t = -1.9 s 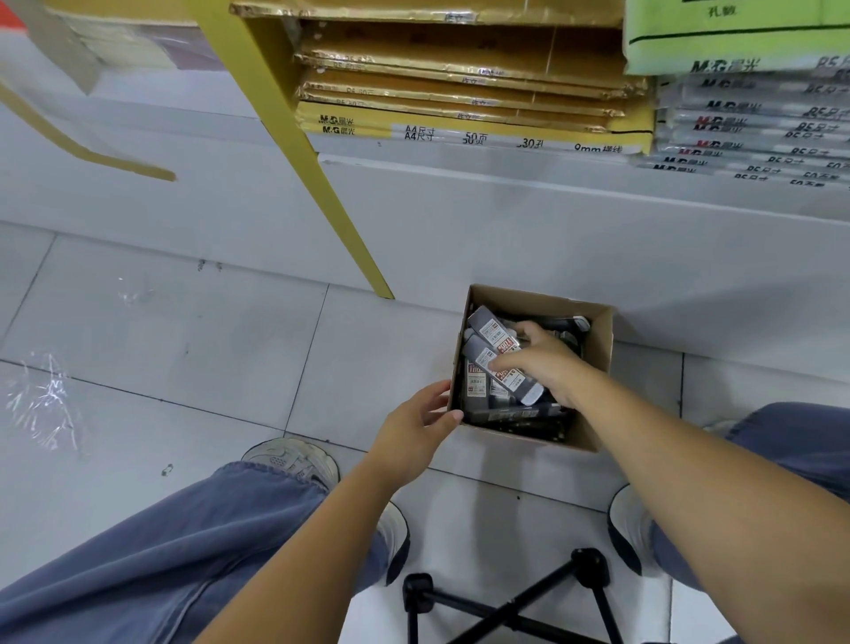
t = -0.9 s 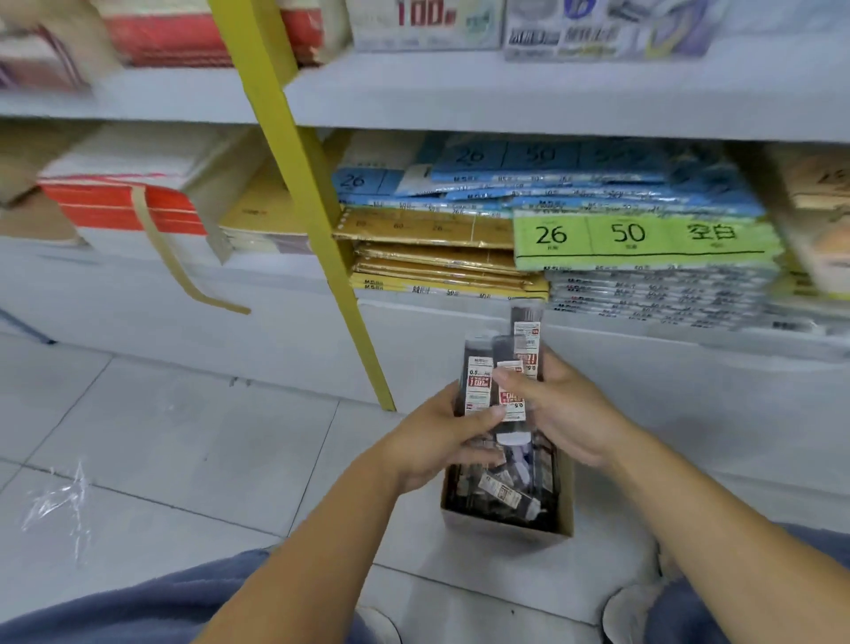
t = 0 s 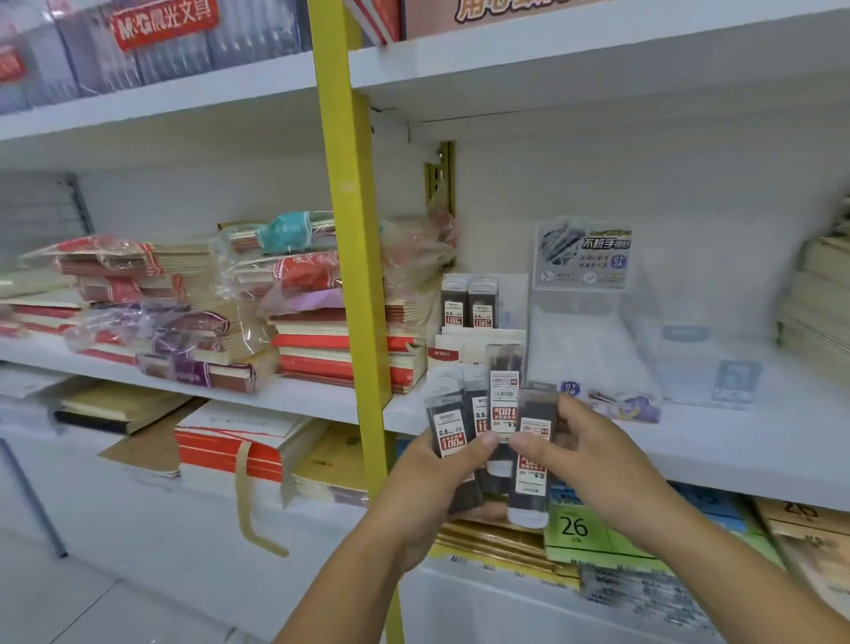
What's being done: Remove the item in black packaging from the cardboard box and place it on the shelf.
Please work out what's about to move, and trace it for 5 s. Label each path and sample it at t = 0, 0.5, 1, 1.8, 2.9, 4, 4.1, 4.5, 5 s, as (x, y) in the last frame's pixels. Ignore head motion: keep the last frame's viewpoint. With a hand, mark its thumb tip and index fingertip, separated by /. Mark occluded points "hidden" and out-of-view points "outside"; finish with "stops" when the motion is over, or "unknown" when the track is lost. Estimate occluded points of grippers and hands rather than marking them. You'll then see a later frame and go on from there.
black pencil lead case: (533, 458) (534, 433) (534, 352) (513, 302) hidden hidden hidden hidden hidden
black pencil lead case: (503, 405) (468, 371) (450, 357) (446, 339) (510, 318) (512, 311) (512, 310) (496, 312) hidden
black pencil lead case: hidden hidden hidden (424, 341) (438, 340) (446, 349) (447, 348) (455, 352) (505, 276)
black pencil lead cases: (452, 433) (418, 393) (401, 377) (403, 356) (404, 358) (417, 361) (419, 360) (423, 361) (407, 365)
left hand: (497, 434)/(495, 412) (470, 394)/(465, 373) (452, 377)/(443, 361) (444, 358)/(435, 344) (453, 354)/(451, 343) (462, 360)/(453, 351) (463, 361)/(454, 351) (469, 367)/(461, 355) (450, 360)/(449, 354)
right hand: (508, 429)/(508, 401) (513, 408)/(498, 399) (547, 355)/(543, 337) (514, 268)/(498, 258) (507, 321)/(499, 315) (510, 285)/(507, 278) (512, 280)/(507, 274) (479, 279)/(466, 273) (516, 249)/(522, 230)

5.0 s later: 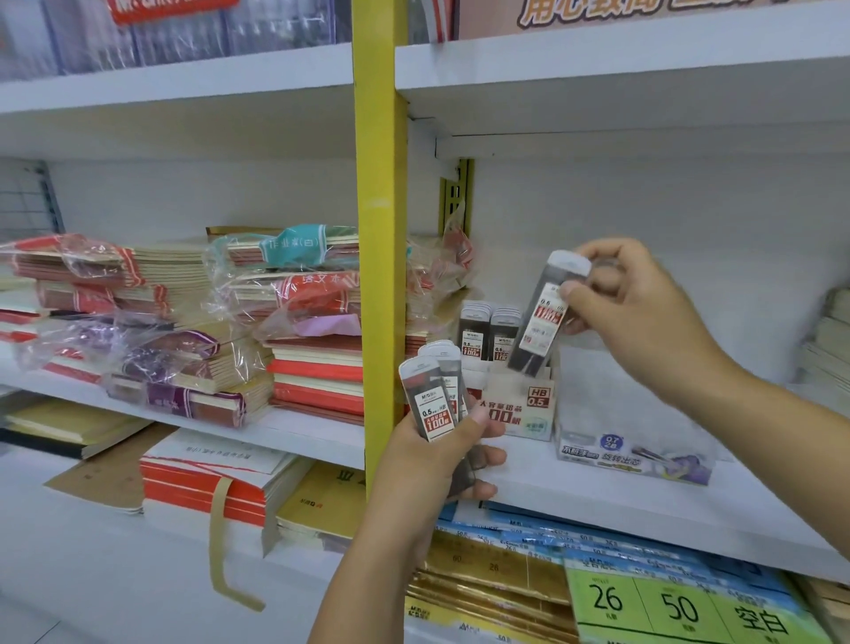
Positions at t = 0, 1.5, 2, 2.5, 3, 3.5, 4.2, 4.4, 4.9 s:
black pencil lead case: hidden (501, 403) (540, 325) (536, 345) stops
black pencil lead case: hidden hidden (442, 404) (447, 405) (455, 401) (475, 358) (472, 343) (474, 344) hidden
black pencil lead cases: (436, 412) (453, 416) (444, 397) (448, 401) (451, 401) (430, 401) (428, 394) (430, 395) (466, 390)
left hand: (483, 406)/(477, 396) (502, 415)/(509, 405) (472, 391)/(481, 390) (476, 399)/(483, 399) (480, 400)/(481, 397) (457, 400)/(467, 395) (438, 393)/(451, 392) (439, 391)/(451, 391) (473, 395)/(491, 391)
right hand: (560, 283)/(572, 264) (505, 364)/(493, 337) (556, 299)/(550, 283) (545, 317)/(541, 304) (534, 314)/(518, 310) (496, 319)/(492, 307) (477, 319)/(475, 302) (486, 321)/(484, 305) (468, 356)/(453, 335)

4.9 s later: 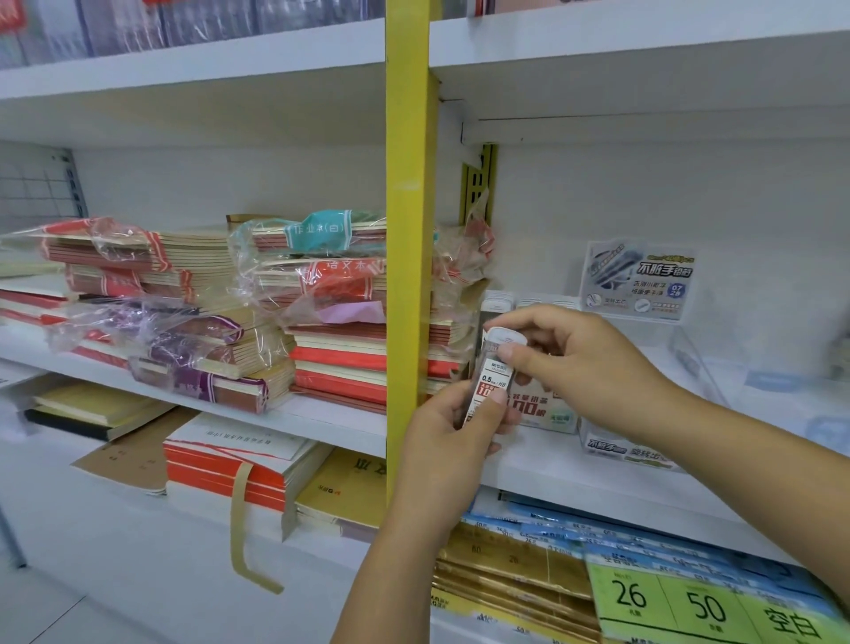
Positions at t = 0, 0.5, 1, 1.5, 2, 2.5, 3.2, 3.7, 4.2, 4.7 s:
black pencil lead cases: (493, 380) (509, 315) (495, 336) stops
left hand: (499, 386)/(517, 382) (511, 411)/(504, 361) (509, 415)/(505, 367) outside/(527, 624) outside outside outside outside outside outside
right hand: (495, 345)/(480, 324) (519, 281)/(506, 263) (504, 314)/(498, 292) (614, 567)/(596, 557) outside outside outside outside outside outside

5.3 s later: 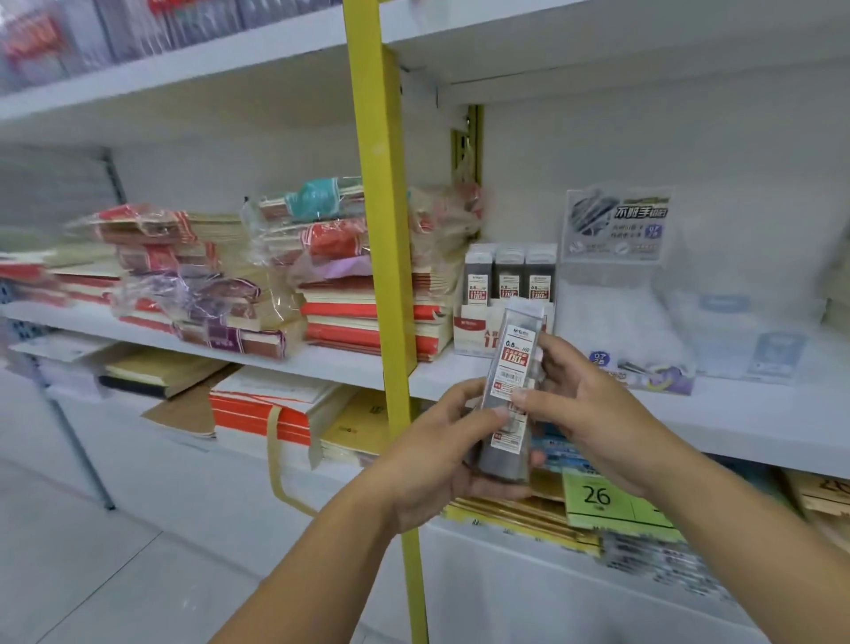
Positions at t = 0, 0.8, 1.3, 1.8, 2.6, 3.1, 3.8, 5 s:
black pencil lead case: (514, 361) (515, 321) (478, 266) (465, 279) (476, 256) (475, 282) (461, 276) (461, 276)
black pencil lead case: hidden hidden (422, 350) (425, 344) (419, 339) (416, 340) (464, 317) (508, 282)
black pencil lead cases: (506, 425) (459, 370) (403, 348) (406, 343) (401, 339) (400, 338) (424, 333) (419, 333)
left hand: (510, 409)/(514, 384) (492, 382)/(484, 349) (424, 356)/(418, 328) (423, 353)/(423, 329) (411, 340)/(416, 317) (412, 339)/(417, 320) (434, 334)/(451, 322) (429, 330)/(443, 315)
right hand: (508, 398)/(505, 335) (520, 297)/(532, 263) (473, 254)/(478, 225) (466, 256)/(462, 252) (474, 238)/(472, 214) (475, 274)/(470, 248) (474, 291)/(488, 283) (514, 263)/(518, 240)

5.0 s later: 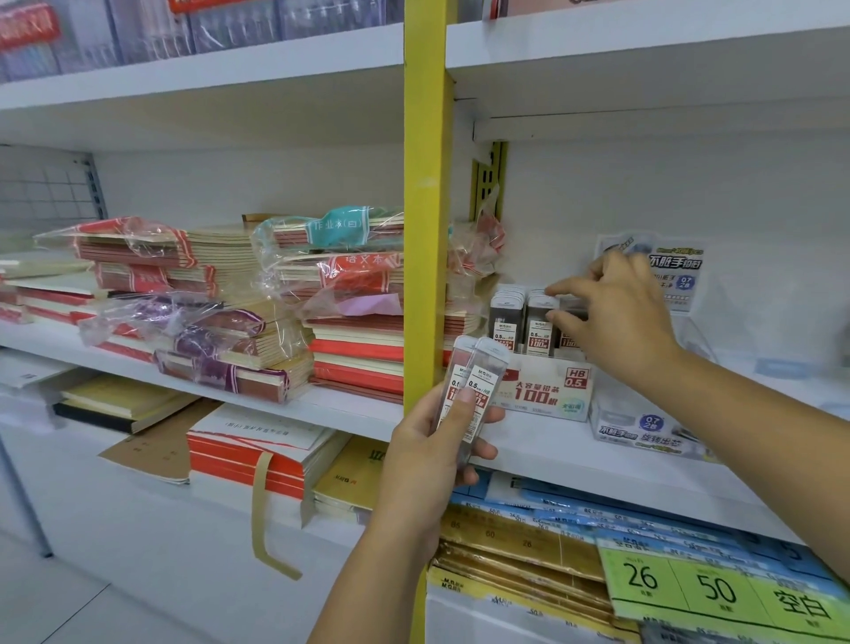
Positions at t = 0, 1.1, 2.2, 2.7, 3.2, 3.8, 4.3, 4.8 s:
black pencil lead case: (478, 392) (545, 322) (539, 339) hidden hidden hidden hidden hidden
black pencil lead cases: (461, 389) (465, 387) (579, 284) (547, 310) (543, 330) stops
left hand: (474, 387)/(486, 368) (467, 381)/(486, 369) (521, 387)/(511, 347) (548, 406)/(537, 349) (539, 437)/(534, 387) outside outside outside
right hand: (548, 309)/(552, 284) (554, 301)/(556, 289) (603, 251)/(605, 237) (550, 284)/(547, 260) (577, 324)/(565, 281) outside outside outside

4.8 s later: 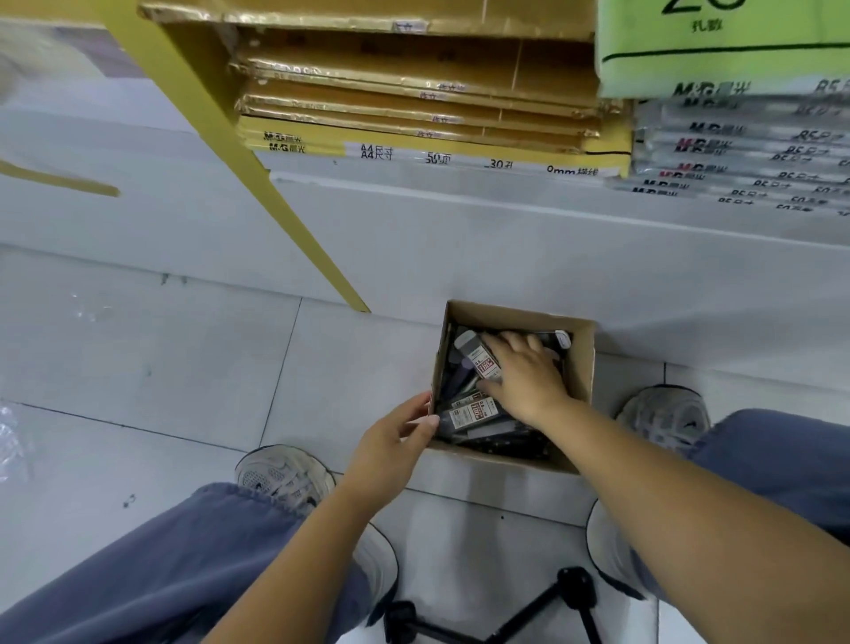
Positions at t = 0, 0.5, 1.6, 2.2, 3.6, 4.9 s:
black pencil lead cases: (479, 357) (477, 355) (477, 412) (489, 356) hidden hidden
left hand: (431, 415)/(442, 390) (429, 414)/(443, 391) (431, 415)/(438, 393) (449, 378)/(424, 333) unknown
right hand: (476, 377)/(483, 326) (474, 383)/(481, 346) (480, 430)/(475, 387) (491, 397)/(477, 361) unknown

